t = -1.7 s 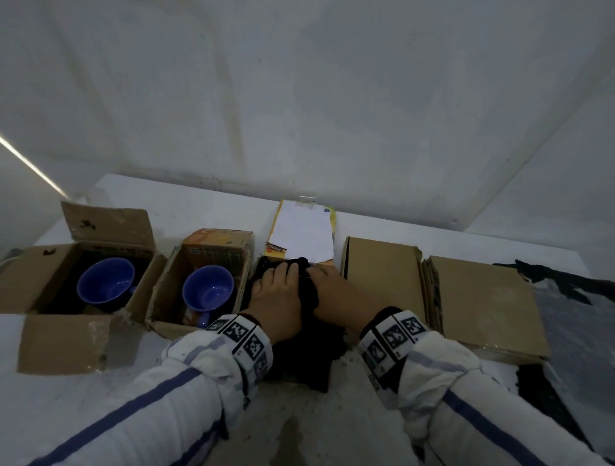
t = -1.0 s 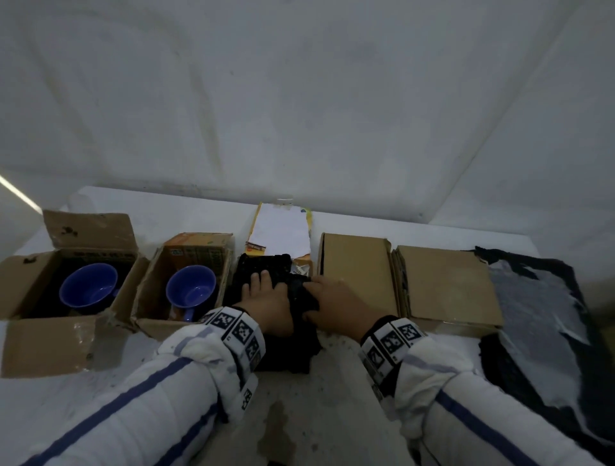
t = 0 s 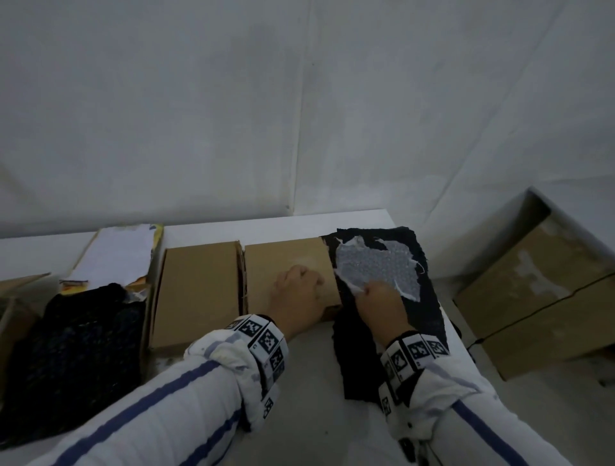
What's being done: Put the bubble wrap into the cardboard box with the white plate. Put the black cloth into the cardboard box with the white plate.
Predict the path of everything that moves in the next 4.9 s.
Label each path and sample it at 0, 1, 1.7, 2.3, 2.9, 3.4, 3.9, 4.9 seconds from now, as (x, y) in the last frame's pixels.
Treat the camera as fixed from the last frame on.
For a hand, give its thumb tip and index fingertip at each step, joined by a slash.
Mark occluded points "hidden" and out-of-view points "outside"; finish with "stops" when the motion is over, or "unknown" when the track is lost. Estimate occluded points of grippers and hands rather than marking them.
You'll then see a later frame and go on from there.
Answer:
clear bubble wrap: (378, 269) (74, 305) (79, 318) (93, 324) (95, 322) (68, 338) stops
black cloth sheet: (408, 312) (408, 312) (408, 312) (408, 312) (408, 312) (408, 312) (392, 296) (330, 302)
left hand: (319, 293)/(322, 280) (31, 266)/(13, 248) (93, 341)/(94, 308) (118, 345)/(92, 306) (111, 347)/(85, 301) (188, 303)/(184, 269) (314, 306)/(322, 282) (305, 262)/(315, 255)
right hand: (364, 295)/(364, 304) (113, 270)/(107, 265) (104, 343)/(120, 321) (102, 350)/(107, 302) (115, 383)/(112, 322) (211, 298)/(212, 295) (337, 323)/(357, 308) (364, 283)/(375, 281)

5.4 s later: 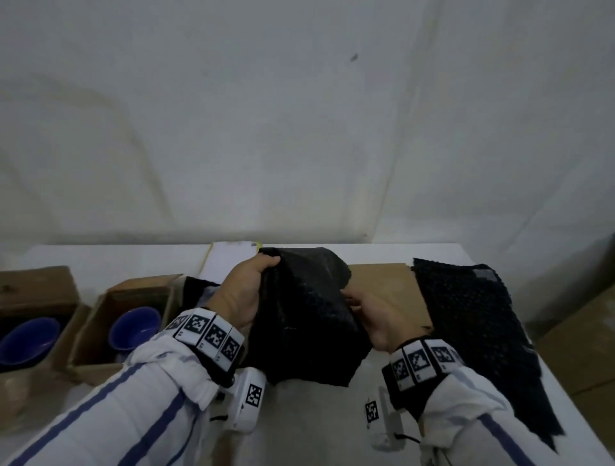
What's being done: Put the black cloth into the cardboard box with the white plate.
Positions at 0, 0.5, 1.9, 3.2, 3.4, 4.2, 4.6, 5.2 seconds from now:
black cloth sheet: (306, 315) (243, 287) (237, 337) (232, 338) (232, 339) (238, 341) stops
cardboard box with white-lined lid: (226, 264) (226, 264) (226, 264) (226, 264) (226, 264) (226, 264) (224, 286) (227, 284)
left hand: (277, 259)/(290, 258) (193, 236)/(200, 240) (216, 326)/(214, 307) (226, 372)/(221, 316) (225, 381)/(225, 319) (224, 389)/(227, 318) (219, 386)/(226, 320) (227, 360)/(223, 315)
right hand: (335, 292)/(335, 303) (288, 261)/(285, 242) (231, 334)/(237, 295) (241, 344)/(238, 309) (244, 363)/(244, 323) (240, 358)/(235, 304) (236, 293)/(239, 287) (242, 291)/(246, 279)

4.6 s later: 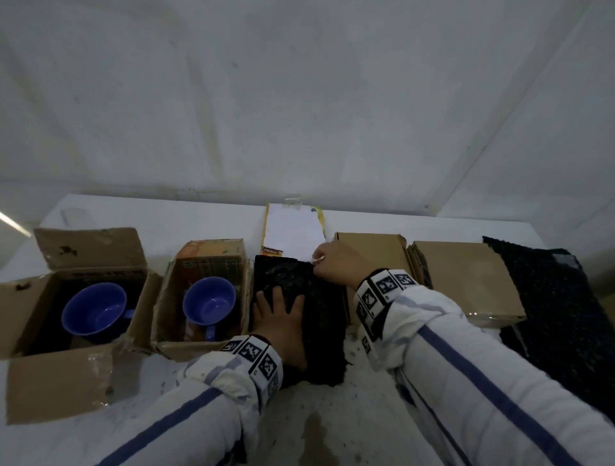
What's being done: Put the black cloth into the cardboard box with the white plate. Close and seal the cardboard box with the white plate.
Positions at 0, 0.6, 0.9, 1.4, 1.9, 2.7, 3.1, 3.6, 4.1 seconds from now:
black cloth sheet: (307, 315) (306, 315) (308, 317) (309, 322) (305, 333) (308, 355) (313, 354) (329, 348) hidden
cardboard box with white-lined lid: (293, 258) (292, 252) (295, 254) (300, 259) (292, 311) (296, 325) (293, 324) (300, 323) (304, 332)
left hand: (303, 366)/(300, 295) (310, 339)/(295, 289) (301, 329)/(292, 280) (303, 316)/(294, 280) (293, 371)/(292, 344) (278, 364)/(273, 356) (277, 356)/(285, 345) (305, 372)/(309, 356) (306, 356)/(315, 363)
right hand: (316, 269)/(314, 260) (317, 264)/(316, 251) (319, 255)/(322, 237) (319, 259)/(316, 253) (319, 276)/(321, 284) (341, 303)/(328, 310) (315, 324)/(315, 339) (322, 318)/(326, 330) (329, 314)/(316, 329)

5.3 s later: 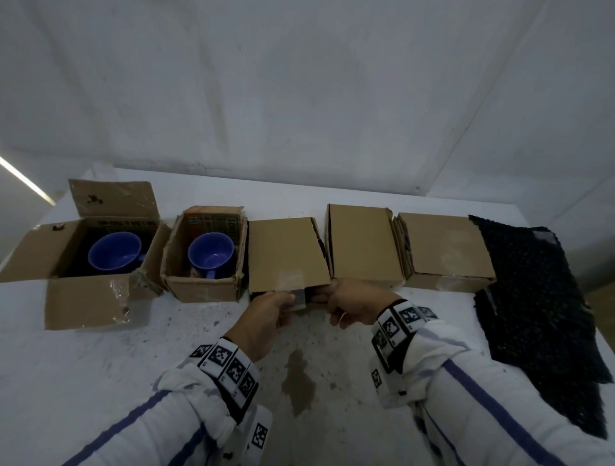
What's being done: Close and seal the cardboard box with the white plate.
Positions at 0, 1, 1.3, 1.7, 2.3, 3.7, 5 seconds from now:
left hand: (292, 297)/(295, 298) (301, 298)/(305, 306) (301, 302)/(297, 314) (293, 303)/(294, 318) (289, 303)/(289, 319) (279, 309)/(281, 316) (275, 306)/(280, 319)
right hand: (327, 303)/(310, 300) (306, 270)/(311, 277) (317, 278)/(323, 290) (321, 277)/(328, 268) (252, 281)/(254, 276) (248, 272)/(257, 253) (263, 256)/(254, 249)

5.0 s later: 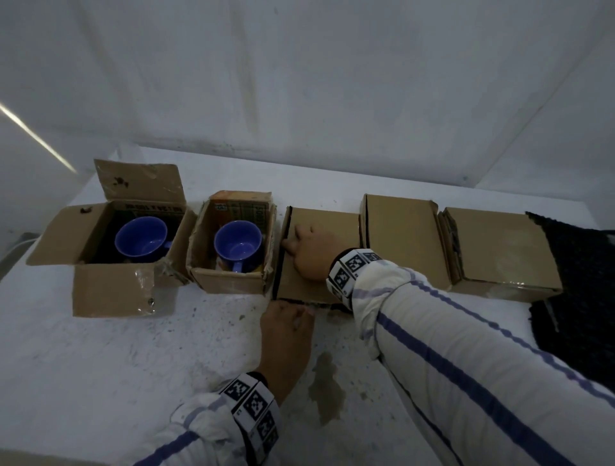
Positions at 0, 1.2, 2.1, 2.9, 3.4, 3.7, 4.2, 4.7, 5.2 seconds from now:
cardboard box with white-lined lid: (320, 255) (320, 264) (320, 260) (320, 254) (320, 254) (320, 254) (323, 231) (326, 219) (326, 225)
left hand: (304, 306)/(309, 319) (316, 315)/(318, 327) (300, 312)/(282, 309) (299, 313)/(299, 306) (299, 298)/(300, 293) (298, 301)/(300, 289) (302, 288)/(304, 250) (312, 275)/(304, 237) (406, 284)/(415, 273)
right hand: (293, 250)/(283, 241) (354, 319)/(358, 310) (318, 307)/(337, 291) (316, 307)/(331, 283) (313, 305)/(332, 288) (332, 304)/(335, 288) (323, 265)/(330, 258) (342, 257)/(337, 249) (437, 281)/(431, 286)

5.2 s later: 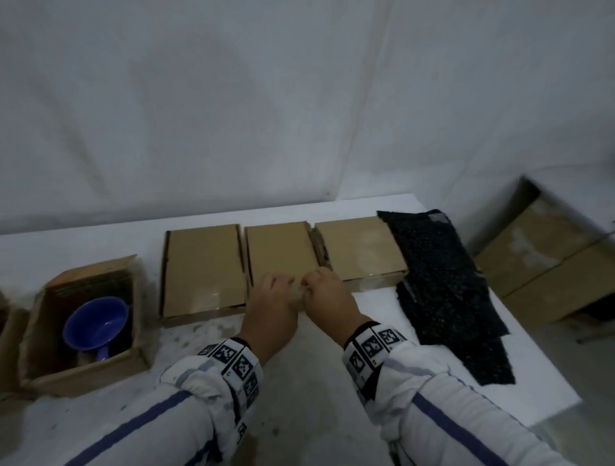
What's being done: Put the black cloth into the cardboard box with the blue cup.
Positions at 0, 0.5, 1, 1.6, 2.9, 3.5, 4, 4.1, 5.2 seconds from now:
small cardboard box with blue cup: (86, 329) (86, 329) (86, 329) (86, 329) (155, 363) (259, 355) (292, 341) (291, 341) (343, 336)
small black cloth piece: hidden hidden (423, 284) (401, 254) hidden hidden hidden hidden hidden
left hand: (287, 306)/(294, 293) (397, 278)/(404, 274) (411, 280)/(415, 270) (398, 251)/(395, 245) (109, 322)/(112, 308) (223, 313)/(226, 310) (253, 312)/(252, 309) (253, 316)/(251, 311) (381, 267)/(376, 258)
right hand: (309, 295)/(307, 301) (430, 283)/(431, 272) (438, 277)/(427, 263) (404, 245)/(403, 235) (180, 372)/(183, 373) (282, 319)/(277, 322) (308, 318)/(307, 312) (306, 318)/(301, 310) (426, 274)/(425, 273)

